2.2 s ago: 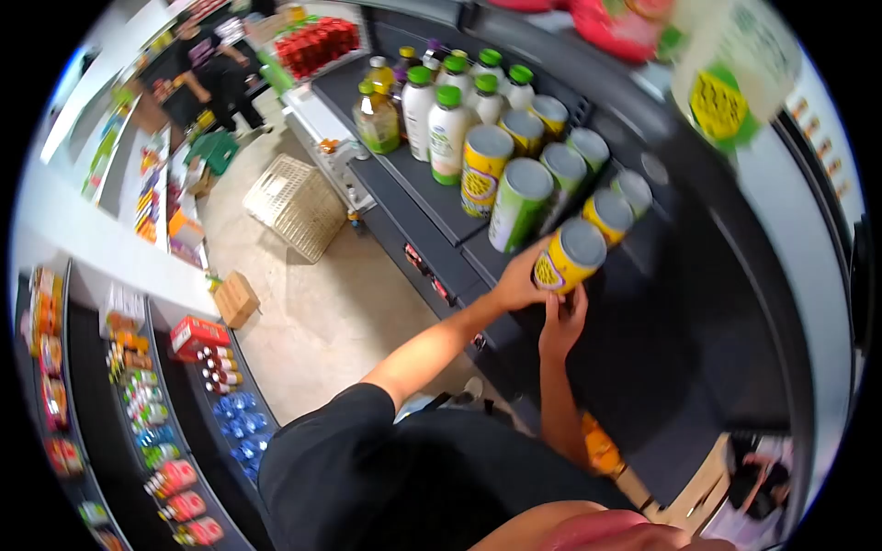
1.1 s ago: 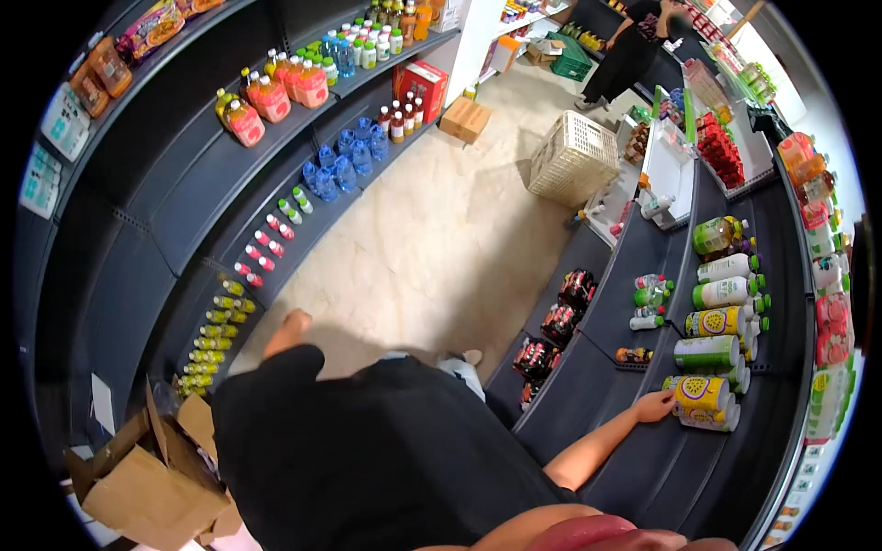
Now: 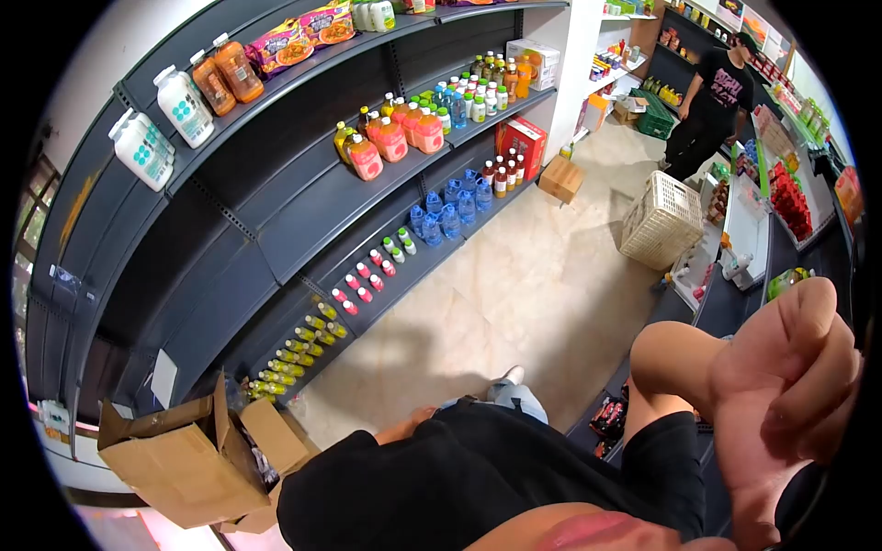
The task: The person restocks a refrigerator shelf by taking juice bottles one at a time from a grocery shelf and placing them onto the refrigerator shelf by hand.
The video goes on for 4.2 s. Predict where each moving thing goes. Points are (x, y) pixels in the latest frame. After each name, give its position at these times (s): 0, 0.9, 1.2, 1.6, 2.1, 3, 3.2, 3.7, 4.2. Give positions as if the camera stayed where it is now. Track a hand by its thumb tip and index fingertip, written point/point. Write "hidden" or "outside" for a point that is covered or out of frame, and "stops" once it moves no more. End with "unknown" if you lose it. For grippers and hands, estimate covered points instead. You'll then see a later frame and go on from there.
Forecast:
left hand: (439, 413)/(442, 410) (455, 396)/(455, 395) (454, 398)/(453, 398) (434, 379)/(434, 387) (531, 357)/(538, 357) (544, 264)/(545, 265) (538, 275)/(537, 280) (579, 230)/(576, 234) (618, 181)/(617, 185)

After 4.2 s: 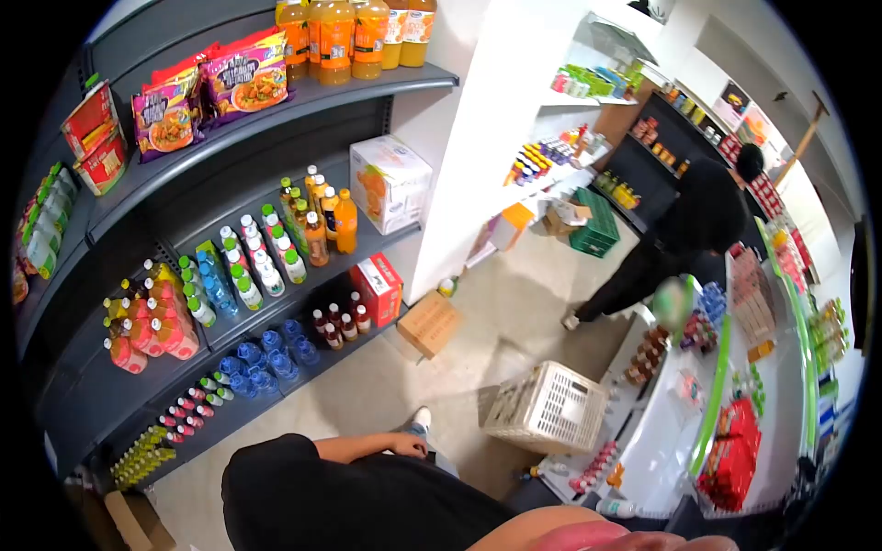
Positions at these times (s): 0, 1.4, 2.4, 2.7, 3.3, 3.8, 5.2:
orange juice bottle with white label: (394, 30) (388, 28) (423, 216) (390, 344) (363, 512) outside hidden
left hand: (424, 456)/(427, 455) (415, 66)/(424, 42) (414, 210)/(403, 200) (410, 343)/(376, 349) (379, 498)/(363, 526) (296, 538)/outside unknown
right hand: (462, 484)/(460, 486) outside (424, 211)/(429, 202) (400, 335)/(373, 335) (381, 506)/(347, 526) outside unknown

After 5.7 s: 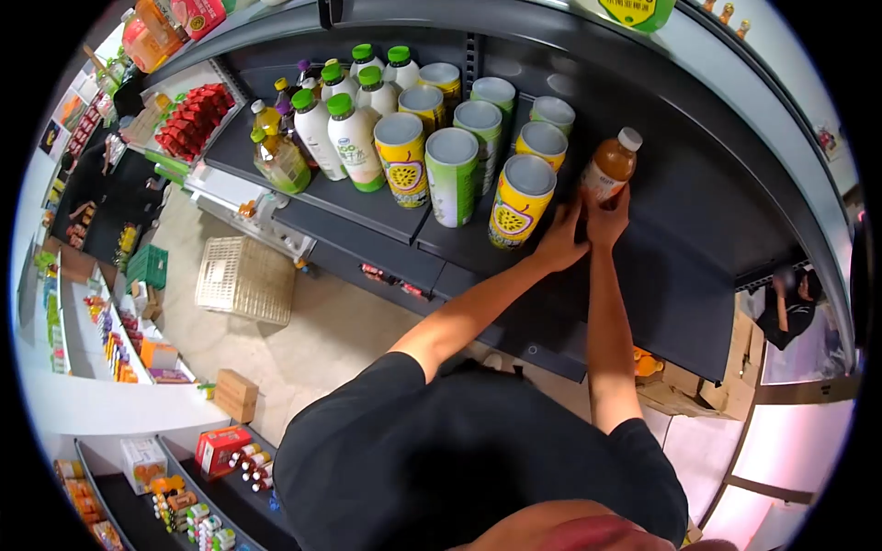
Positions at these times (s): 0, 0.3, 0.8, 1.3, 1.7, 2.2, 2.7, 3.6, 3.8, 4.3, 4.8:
left hand: (589, 245)/(575, 191) (587, 231)/(580, 192) (393, 352)/(395, 340) (297, 427)/(300, 426) (333, 441)/(340, 440) (260, 422)/(262, 422) (164, 420)/(164, 420) unknown
right hand: (586, 187)/(621, 178) (589, 180)/(622, 172) (619, 230)/(623, 229) (285, 338)/(285, 334) (364, 335)/(369, 333) (233, 329)/(235, 330) (238, 340)/(243, 341) (165, 345)/(168, 347) (125, 382)/(127, 384) unknown

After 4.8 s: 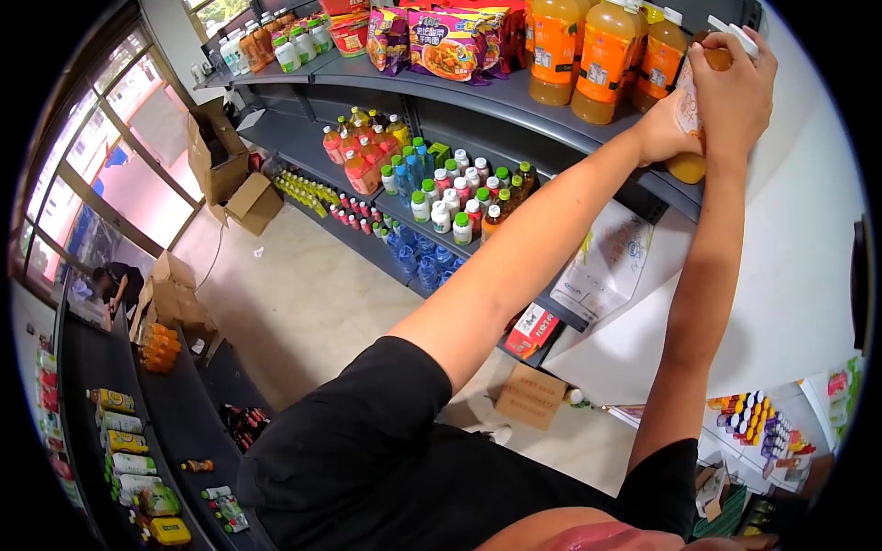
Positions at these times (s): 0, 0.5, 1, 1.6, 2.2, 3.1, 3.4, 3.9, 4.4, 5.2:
orange juice bottle with white label: (700, 105) (590, 272) (381, 353) (297, 385) (226, 334) (119, 348) (106, 369) (108, 391) stops
left hand: (715, 157)/(710, 97) (600, 248)/(585, 196) (381, 380)/(384, 345) (305, 397)/(295, 380) (227, 344)/(220, 335) (117, 346)/(105, 354) (114, 363)/(109, 379) (113, 383)/(112, 392) (115, 386)/(119, 386) (115, 384)/(117, 386)
right hand: (698, 43)/(706, 38) (558, 290)/(592, 273) (358, 346)/(361, 345) (281, 387)/(280, 383) (218, 333)/(218, 329) (122, 357)/(117, 351) (110, 374)/(106, 370) (113, 388)/(107, 385) (115, 386)/(110, 383) (115, 385)/(119, 385)

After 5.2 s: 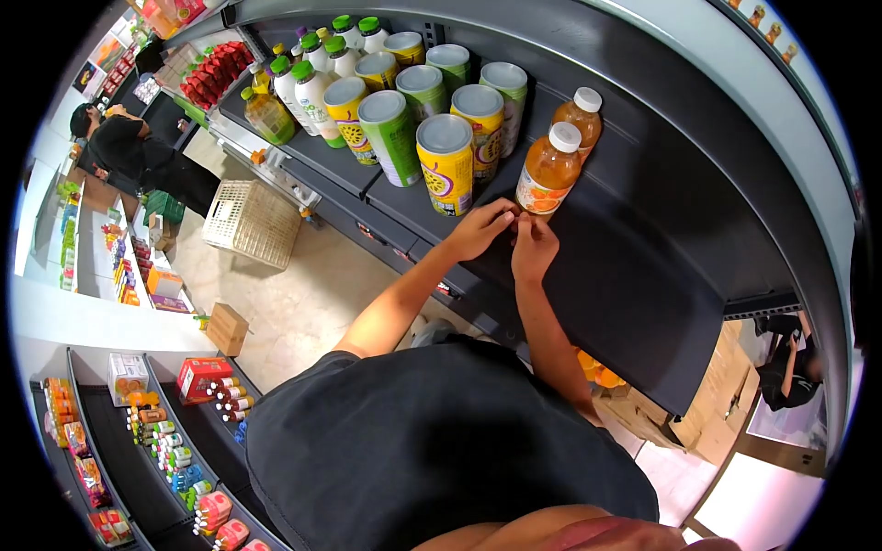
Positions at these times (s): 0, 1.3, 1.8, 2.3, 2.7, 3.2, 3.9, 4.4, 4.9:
orange juice bottle with white label: (547, 172) (530, 196) (491, 237) hidden hidden hidden hidden hidden hidden
left hand: (512, 214)/(517, 215) (404, 409)/(404, 398) (340, 479)/(342, 477) (281, 441)/(282, 439) (307, 455)/(312, 455) (247, 429)/(253, 432) (195, 377)/(200, 377) (181, 377)/(184, 377) (177, 381)/(181, 381)
right hand: (525, 213)/(518, 221) (528, 213)/(528, 209) (482, 233)/(496, 239) (350, 358)/(355, 351) (242, 370)/(252, 365) (254, 335)/(260, 335) (186, 336)/(193, 336) (76, 359)/(75, 358) (63, 387)/(58, 381)

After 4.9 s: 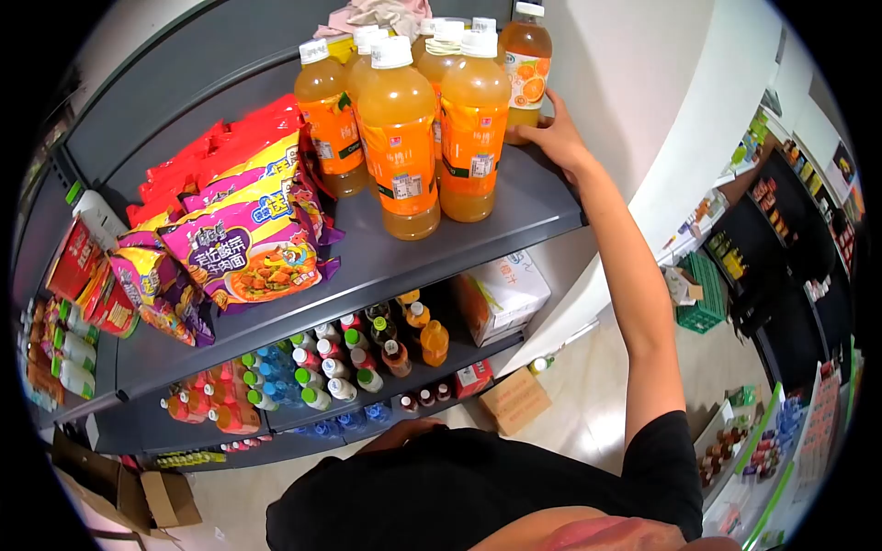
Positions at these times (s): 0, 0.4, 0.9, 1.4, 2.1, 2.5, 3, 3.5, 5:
orange juice bottle with white label: (524, 76) (522, 79) (523, 82) (557, 116) (572, 128) (608, 199) (474, 497) outside outside
left hand: (439, 432)/(439, 433) (468, 415)/(465, 417) (482, 417)/(480, 420) (520, 377)/(521, 365) (625, 191)/(579, 137) (626, 267)/(611, 196) (489, 501)/(472, 480) outside outside
right hand: (513, 130)/(541, 97) (511, 123)/(540, 101) (517, 136)/(547, 96) (546, 185)/(568, 124) (561, 205)/(585, 132) (572, 242)/(593, 191) (490, 511)/(472, 477) outside outside

